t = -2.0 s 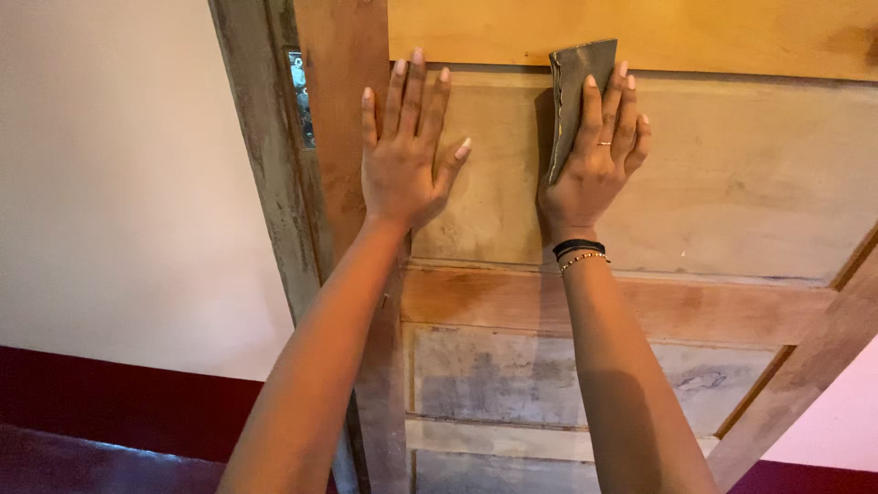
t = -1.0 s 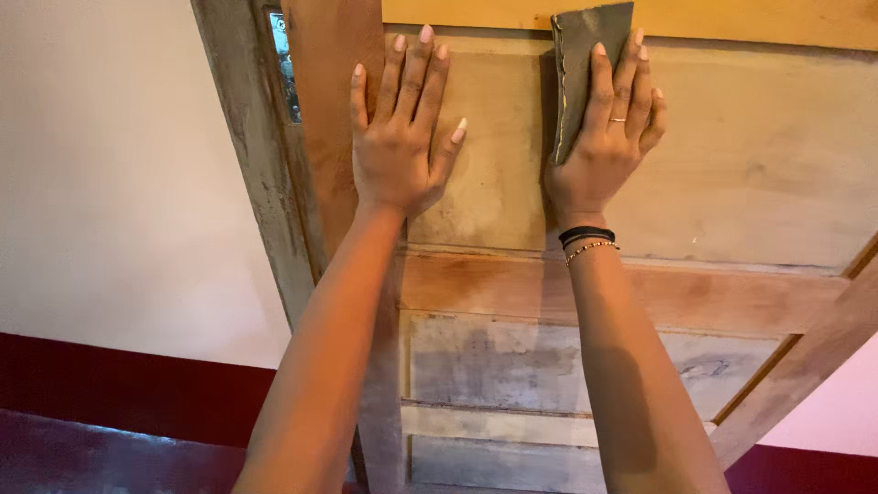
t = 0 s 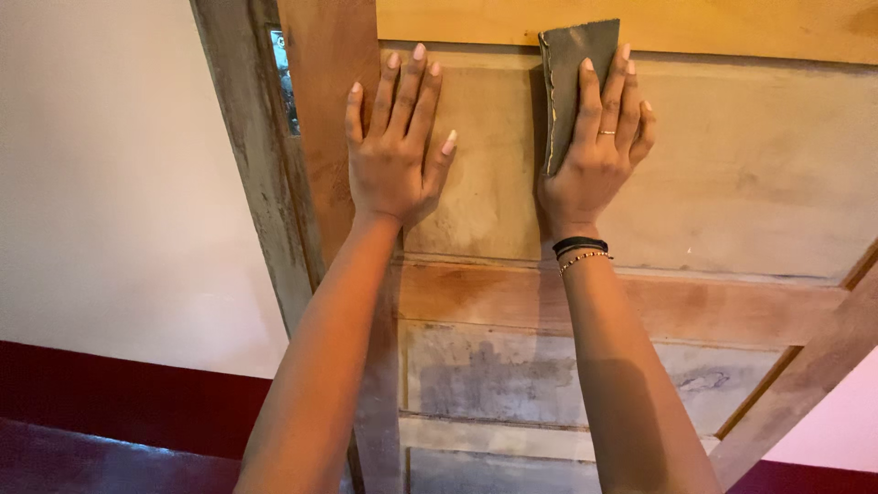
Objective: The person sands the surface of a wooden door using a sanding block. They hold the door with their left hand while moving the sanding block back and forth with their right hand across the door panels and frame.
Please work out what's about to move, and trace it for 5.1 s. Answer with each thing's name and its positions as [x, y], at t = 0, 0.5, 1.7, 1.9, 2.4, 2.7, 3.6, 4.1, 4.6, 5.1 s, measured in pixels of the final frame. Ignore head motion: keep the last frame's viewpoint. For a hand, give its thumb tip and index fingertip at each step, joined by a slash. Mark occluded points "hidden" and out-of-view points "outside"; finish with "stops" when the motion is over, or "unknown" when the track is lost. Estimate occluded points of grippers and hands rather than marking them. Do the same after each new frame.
dark gray sandpaper block: [573, 85] [574, 87] [606, 270] [522, 280] [678, 282] [681, 280] [700, 268] [617, 282] [662, 271] [694, 280]
left hand: [449, 130]/[433, 68] [411, 118]/[372, 57] [350, 109]/[288, 86] [370, 110]/[308, 75] [457, 149]/[451, 85] [457, 147]/[451, 83] [454, 144]/[448, 82] stops
right hand: [569, 113]/[592, 60] [571, 110]/[592, 58] [561, 292]/[591, 259] [563, 305]/[574, 265] [648, 312]/[683, 271] [666, 313]/[697, 269] [669, 302]/[710, 260] [639, 318]/[654, 265] [658, 296]/[688, 257] [690, 306]/[716, 264]

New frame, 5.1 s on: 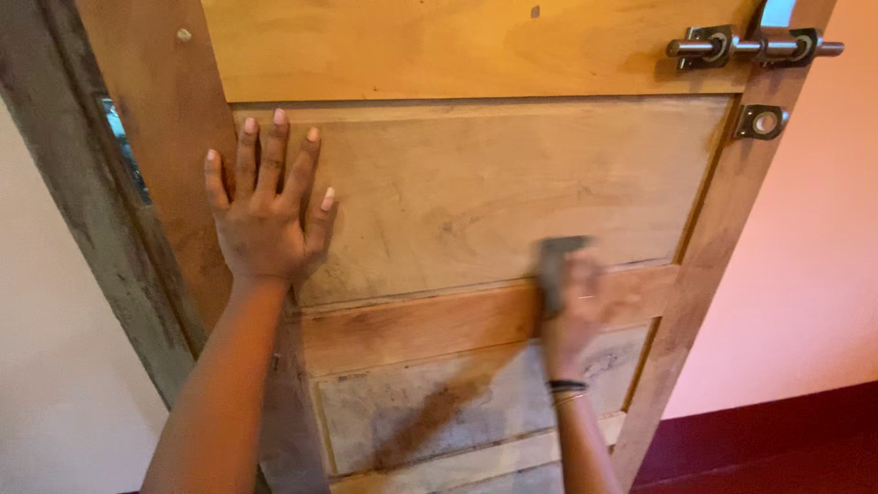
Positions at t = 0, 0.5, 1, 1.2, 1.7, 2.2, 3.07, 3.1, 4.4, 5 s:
dark gray sandpaper block: [560, 270] [625, 245] [577, 248] [656, 225] [609, 222] [612, 196] [696, 130] [701, 127] [572, 144] [507, 189]
left hand: [328, 187]/[313, 132] [324, 186]/[308, 130] [321, 183]/[304, 127] [321, 183]/[305, 128] [321, 185]/[309, 132] [317, 182]/[304, 130] [316, 184]/[306, 134] [316, 184]/[305, 133] [303, 183]/[290, 128] [301, 186]/[289, 133]
right hand: [562, 292]/[571, 254] [571, 290]/[585, 245] [597, 287]/[609, 235] [630, 267]/[660, 223] [614, 254]/[637, 215] [618, 236]/[640, 186] [684, 177]/[720, 124] [680, 177]/[719, 125] [573, 185]/[591, 132] [517, 205]/[532, 161]

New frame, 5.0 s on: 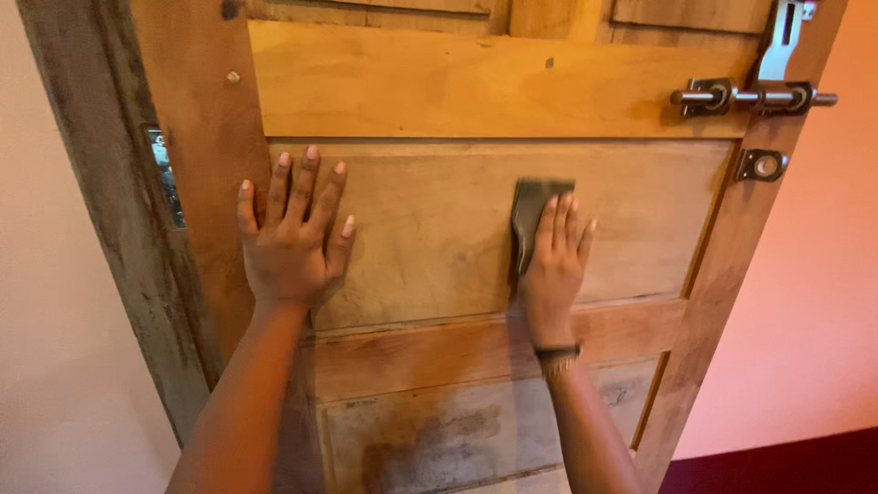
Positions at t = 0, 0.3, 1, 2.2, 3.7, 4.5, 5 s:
dark gray sandpaper block: [535, 220] [531, 214] [491, 199] [398, 195] [308, 209] [494, 117] [488, 115]
left hand: [347, 214]/[337, 165] [349, 216]/[339, 166] [349, 220]/[338, 170] [285, 214]/[253, 162] [263, 214]/[220, 166] [292, 213]/[240, 163] [360, 231]/[338, 171]
right hand: [544, 235]/[559, 194] [543, 242]/[554, 193] [502, 226]/[509, 180] [410, 224]/[414, 179] [337, 234]/[327, 186] [501, 136]/[521, 79] [499, 133]/[515, 79]

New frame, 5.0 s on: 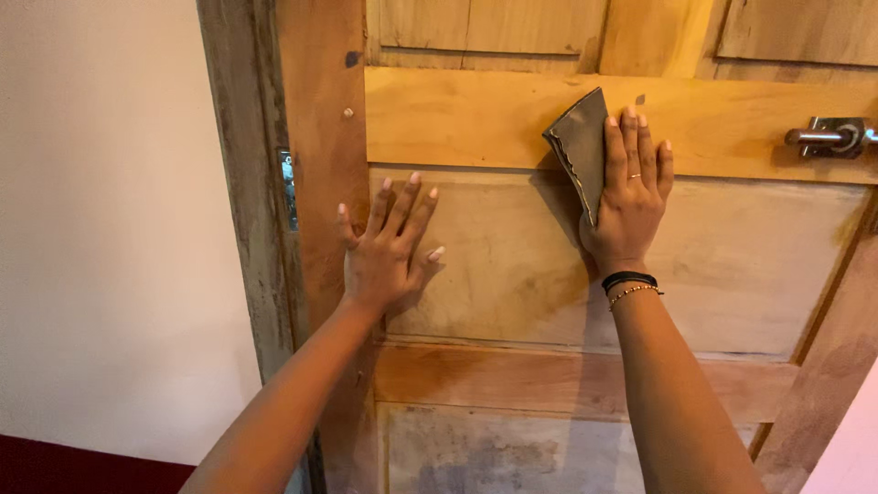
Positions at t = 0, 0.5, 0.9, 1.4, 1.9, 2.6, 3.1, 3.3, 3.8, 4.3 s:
dark gray sandpaper block: [582, 150] [582, 149] [582, 147] [583, 148] [582, 151] [581, 148] [577, 150] [573, 148] [343, 130] [337, 130]
left hand: [445, 245]/[434, 190] [483, 239]/[479, 167] [430, 198]/[408, 128] [445, 231]/[435, 155] [446, 254]/[443, 168] [432, 221]/[393, 141] [348, 184]/[301, 146] [364, 196]/[315, 153] [361, 199]/[312, 161] [354, 194]/[312, 157]
right hand: [591, 167]/[615, 117] [590, 169]/[616, 117] [591, 167]/[617, 114] [587, 167]/[615, 117] [589, 167]/[615, 119] [590, 169]/[611, 120] [585, 167]/[607, 121] [576, 165]/[596, 118] [400, 123]/[357, 79] [367, 139]/[343, 87]

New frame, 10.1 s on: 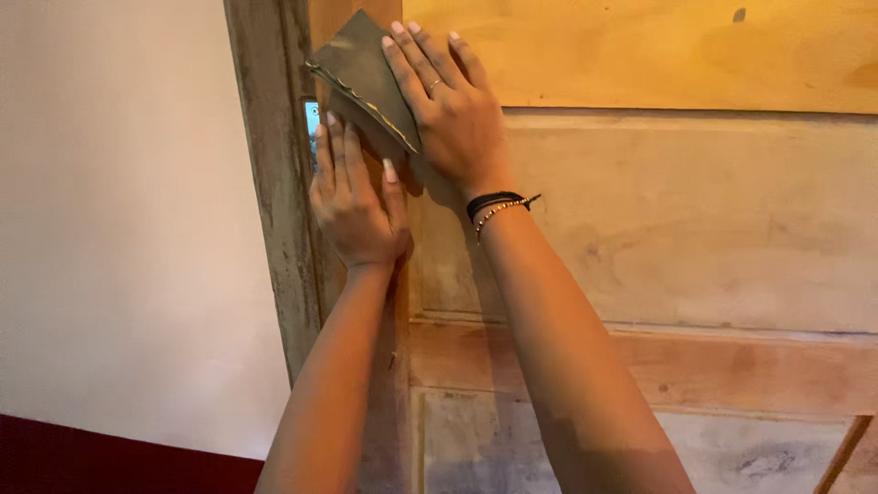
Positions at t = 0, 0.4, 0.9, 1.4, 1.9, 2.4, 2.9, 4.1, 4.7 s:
dark gray sandpaper block: [366, 77] [367, 78] [367, 81] [363, 88] [363, 84] [363, 82] [363, 83] [363, 93] [380, 150]
left hand: [384, 165]/[346, 125] [383, 166]/[346, 125] [383, 165]/[345, 125] [382, 169]/[344, 130] [382, 169]/[346, 131] [382, 168]/[347, 133] [381, 168]/[346, 132] [377, 177]/[338, 135] [428, 240]/[352, 196]
right hand: [414, 90]/[391, 34] [413, 89]/[392, 32] [410, 90]/[391, 35] [409, 100]/[391, 42] [408, 97]/[392, 41] [407, 96]/[391, 40] [404, 96]/[390, 40] [410, 106]/[390, 48] [416, 178]/[400, 121]

